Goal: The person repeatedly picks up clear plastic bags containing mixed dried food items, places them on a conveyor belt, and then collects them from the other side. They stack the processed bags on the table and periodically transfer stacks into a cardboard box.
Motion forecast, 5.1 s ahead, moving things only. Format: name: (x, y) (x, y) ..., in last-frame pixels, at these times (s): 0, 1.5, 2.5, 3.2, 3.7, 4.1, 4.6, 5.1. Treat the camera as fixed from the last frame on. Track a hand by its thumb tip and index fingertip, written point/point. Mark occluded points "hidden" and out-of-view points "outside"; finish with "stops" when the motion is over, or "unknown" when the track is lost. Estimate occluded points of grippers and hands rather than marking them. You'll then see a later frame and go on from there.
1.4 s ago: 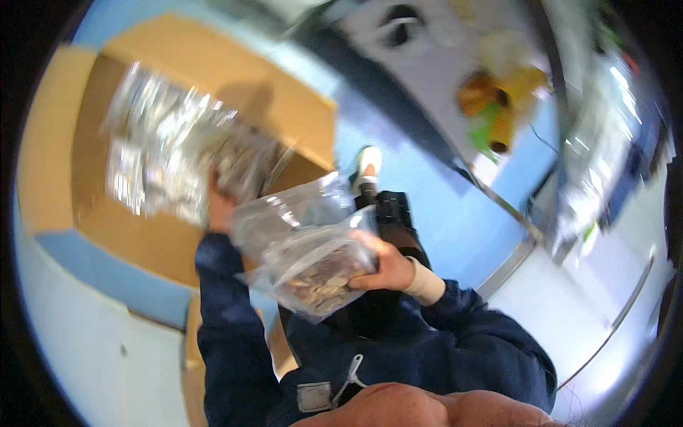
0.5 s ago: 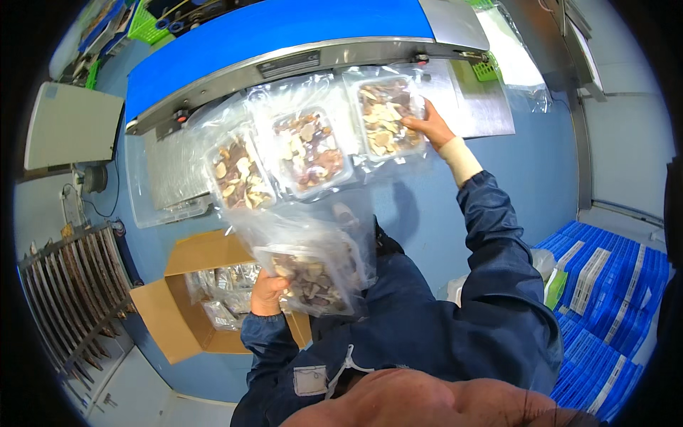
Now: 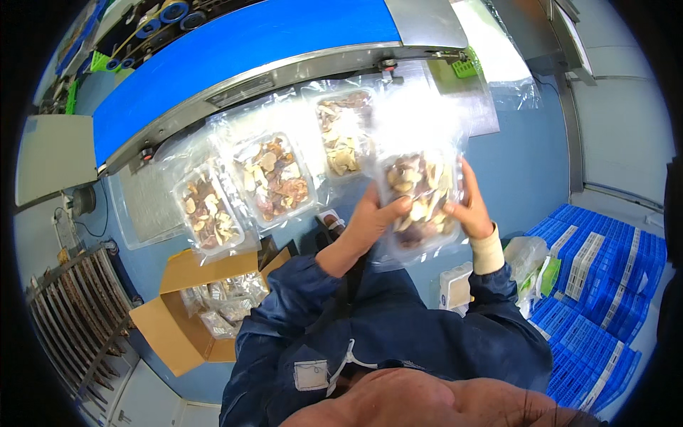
clear bagged tray of dried food: (418, 197) hidden hidden (428, 126) stops
clear bagged tray of dried food: hidden hidden (263, 312) (278, 362) (318, 245) (293, 164) stops
clear bagged tray of dried food: hidden (265, 313) (267, 321) (229, 360) (277, 298) (229, 294) (371, 239) (492, 57)
left hand: (403, 200)/(397, 175) (278, 327)/(278, 327) (277, 320)/(279, 314) (251, 364)/(246, 342) (265, 292)/(265, 270) (227, 284)/(219, 259) (223, 114)/(253, 98) outside/(368, 5)
right hand: (449, 207)/(456, 157) (268, 310)/(263, 307) (268, 313)/(271, 308) (273, 346)/(265, 336) (350, 231)/(334, 192) (312, 128)/(329, 72) (372, 87)/(356, 91) (459, 17)/(446, 23)

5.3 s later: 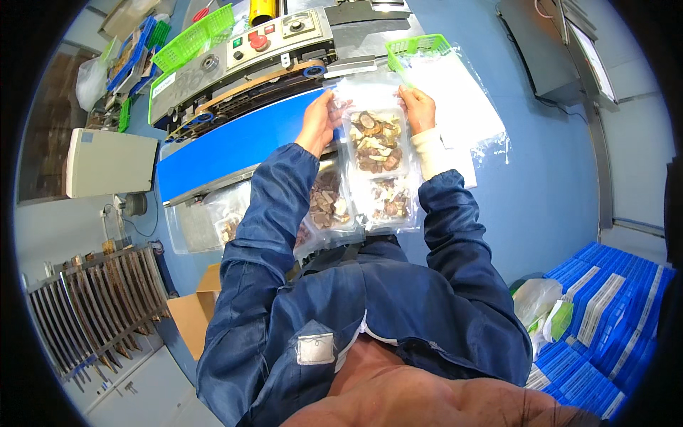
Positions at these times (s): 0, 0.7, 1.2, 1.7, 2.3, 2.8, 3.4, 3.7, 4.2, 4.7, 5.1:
clear bagged tray of dried food: (388, 197) (388, 197) (388, 197) (388, 197) (388, 197) (388, 197) (387, 198) (409, 204) (375, 131) (361, 119) (349, 119)
clear bagged tray of dried food: (376, 141) (381, 113) (371, 122) (363, 107) (327, 104) (300, 110) stops
left hand: (329, 92)/(338, 94) (353, 87)/(362, 88) (332, 87)/(342, 91) (324, 83)/(334, 84) (290, 90)/(302, 92) (256, 115)/(246, 111) (365, 189)/(364, 184) (380, 170)/(385, 170) (340, 88)/(350, 91) (325, 80)/(335, 84) (308, 85)/(317, 86)
right hand: (400, 88)/(395, 95) (364, 87)/(363, 79) (400, 81)/(398, 90) (393, 73)/(389, 83) (355, 77)/(357, 86) (348, 82)/(352, 99) (412, 185)/(416, 184) (441, 189)/(439, 188) (413, 91)/(406, 98) (394, 75)/(388, 82) (376, 74)/(372, 82)

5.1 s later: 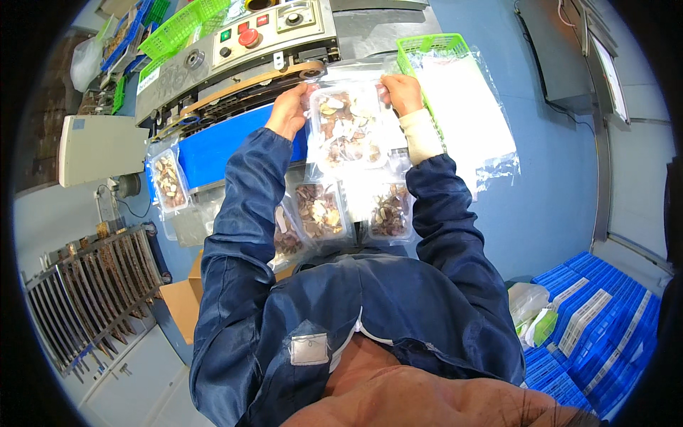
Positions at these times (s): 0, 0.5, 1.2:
clear bagged tray of dried food: (348, 128) (312, 131) (265, 146)
left hand: (305, 83)/(316, 86) (269, 96)/(277, 96) (328, 209)/(335, 204)
right hand: (383, 79)/(378, 86) (345, 83)/(343, 92) (415, 197)/(425, 191)

